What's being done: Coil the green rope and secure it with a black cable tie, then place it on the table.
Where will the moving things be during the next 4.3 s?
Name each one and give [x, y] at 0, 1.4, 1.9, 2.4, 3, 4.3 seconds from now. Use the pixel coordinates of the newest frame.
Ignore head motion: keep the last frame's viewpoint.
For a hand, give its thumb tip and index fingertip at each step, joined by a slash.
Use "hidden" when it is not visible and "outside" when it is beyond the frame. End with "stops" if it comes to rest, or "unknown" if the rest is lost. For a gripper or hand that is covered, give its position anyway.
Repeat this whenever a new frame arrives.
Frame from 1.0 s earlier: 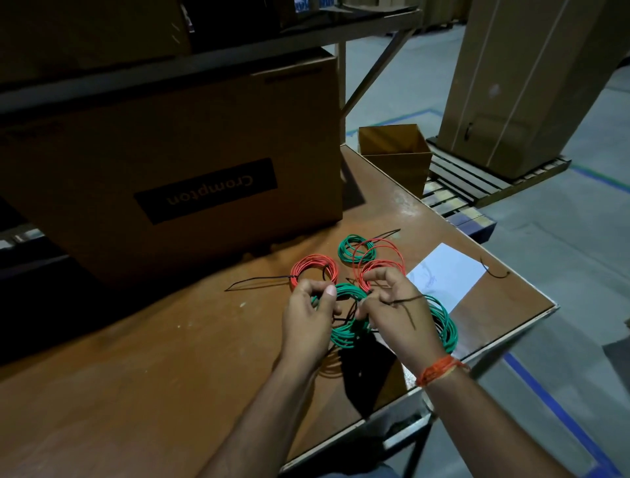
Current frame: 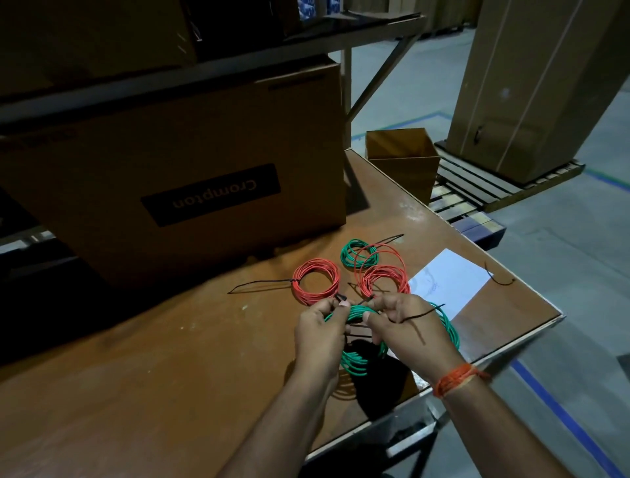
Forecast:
coiled green rope: [354, 339] [423, 337] [450, 344] [458, 350] [458, 351] [466, 357]
black cable tie: [415, 315] [473, 283] [460, 299] [468, 303] stops
left hand: [347, 305]/[355, 309] [408, 294]/[402, 319] [442, 298]/[435, 319] [452, 302]/[445, 325] [453, 300]/[450, 321] [465, 309]/[457, 333]
right hand: [366, 311]/[363, 312] [473, 288]/[460, 289] [476, 305]/[487, 332] [484, 310]/[492, 338] [482, 312]/[497, 340] [473, 301]/[458, 306]

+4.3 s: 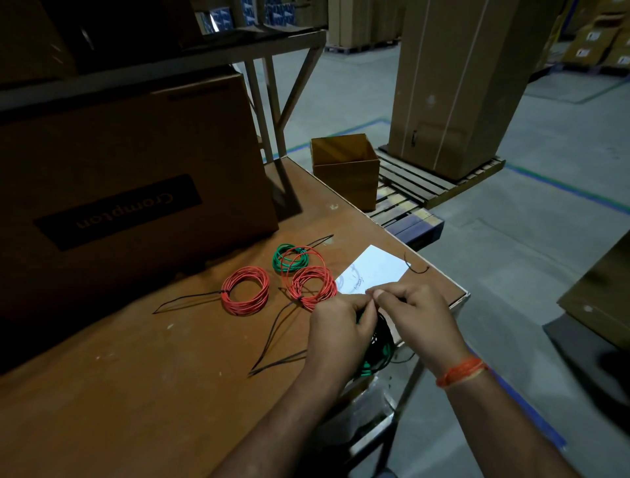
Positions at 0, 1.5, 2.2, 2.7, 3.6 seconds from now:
coiled green rope: [374, 345] [131, 412] [134, 394] [152, 367] [205, 343]
black cable tie: [371, 298] [106, 336] [113, 331] [94, 335] [114, 368]
left hand: [371, 299]/[366, 323] [125, 370]/[136, 380] [114, 357]/[131, 367] [120, 351]/[136, 340] [186, 346]/[185, 370]
right hand: [378, 291]/[365, 297] [68, 224]/[63, 229] [61, 248]/[69, 241] [162, 345]/[158, 361] [207, 319]/[211, 314]

